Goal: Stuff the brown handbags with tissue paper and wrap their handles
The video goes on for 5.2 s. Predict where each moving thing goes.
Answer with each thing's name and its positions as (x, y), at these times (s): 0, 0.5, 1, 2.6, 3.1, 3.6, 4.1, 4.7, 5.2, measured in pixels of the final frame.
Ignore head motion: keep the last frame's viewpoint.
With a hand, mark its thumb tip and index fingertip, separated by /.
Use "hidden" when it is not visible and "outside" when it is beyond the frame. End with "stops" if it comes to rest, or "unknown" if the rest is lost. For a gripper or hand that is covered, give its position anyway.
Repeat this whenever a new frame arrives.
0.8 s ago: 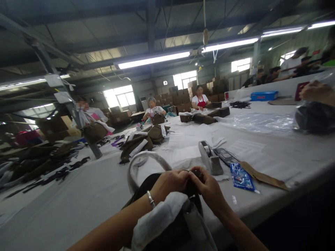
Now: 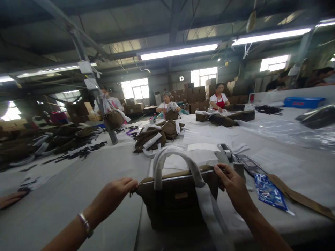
brown handbag with white-wrapped handles: (178, 199) (178, 206) (178, 207) (174, 189) (172, 193) (175, 199) (174, 203) (177, 204) (180, 203)
strip of clear tape: hidden hidden hidden (218, 176) (226, 200) (182, 172) (183, 162) (179, 154) (183, 157)
left hand: (129, 185)/(134, 190) (164, 196)/(164, 182) (155, 181)/(159, 191) (171, 161)/(168, 167) (168, 161)/(168, 171) (166, 164)/(167, 163) (177, 153)/(177, 153) (177, 151)/(177, 148) (178, 166)/(185, 157)
right hand: (216, 166)/(215, 167) (201, 194)/(197, 182) (206, 178)/(193, 178) (219, 179)/(219, 181) (216, 175)/(214, 182) (181, 168)/(179, 182) (192, 171)/(190, 166) (182, 160)/(182, 168) (182, 157)/(180, 168)

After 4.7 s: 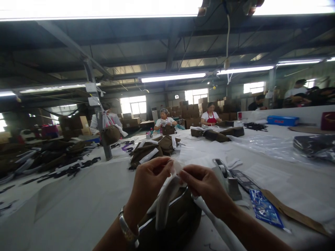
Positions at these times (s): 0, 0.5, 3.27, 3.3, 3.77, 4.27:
brown handbag with white-wrapped handles: (175, 220) (178, 218) (171, 210) stops
brown cardboard hang tag: hidden hidden (259, 193) (256, 197) (236, 231) hidden
left hand: (175, 164)/(175, 162) (175, 178)/(182, 170) (223, 225)/(217, 207) (223, 225)/(217, 207) (202, 250)/outside (174, 239)/(178, 244)
right hand: (179, 172)/(179, 181) (179, 169)/(178, 181) (263, 181)/(255, 179) (259, 184)/(253, 181) (239, 213)/(233, 202) (195, 239)/(191, 238)

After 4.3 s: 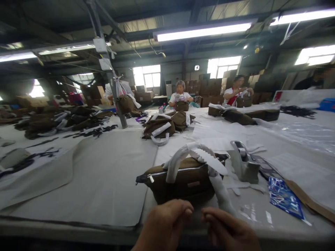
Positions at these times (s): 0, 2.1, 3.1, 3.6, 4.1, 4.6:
brown cardboard hang tag: hidden (189, 209) (190, 200) stops
left hand: (185, 207)/(188, 210) (187, 195)/(187, 194) (185, 190)/(191, 187) (186, 190)/(190, 189) (186, 189)/(190, 184) (187, 191)/(190, 190)
right hand: (205, 210)/(201, 207) (194, 198)/(189, 190) (197, 188)/(196, 186) (197, 187)/(196, 184) (197, 192)/(197, 186) (195, 189)/(197, 182)

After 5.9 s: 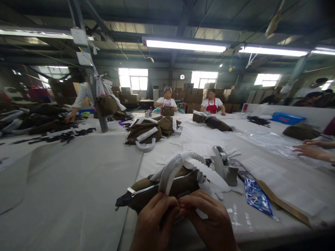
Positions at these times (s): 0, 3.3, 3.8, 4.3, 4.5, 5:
brown handbag with white-wrapped handles: (165, 190) hidden (229, 129) (233, 137) stops

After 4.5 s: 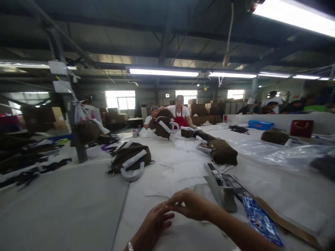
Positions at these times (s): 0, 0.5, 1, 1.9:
brown handbag with white-wrapped handles: (131, 158) (128, 157) (133, 151) outside
left hand: (169, 206)/(172, 204) (170, 205)/(174, 211) (164, 198)/(168, 201) (137, 235)/(138, 213)
right hand: (172, 206)/(165, 207) (127, 182)/(129, 178) (136, 129)/(136, 133) outside

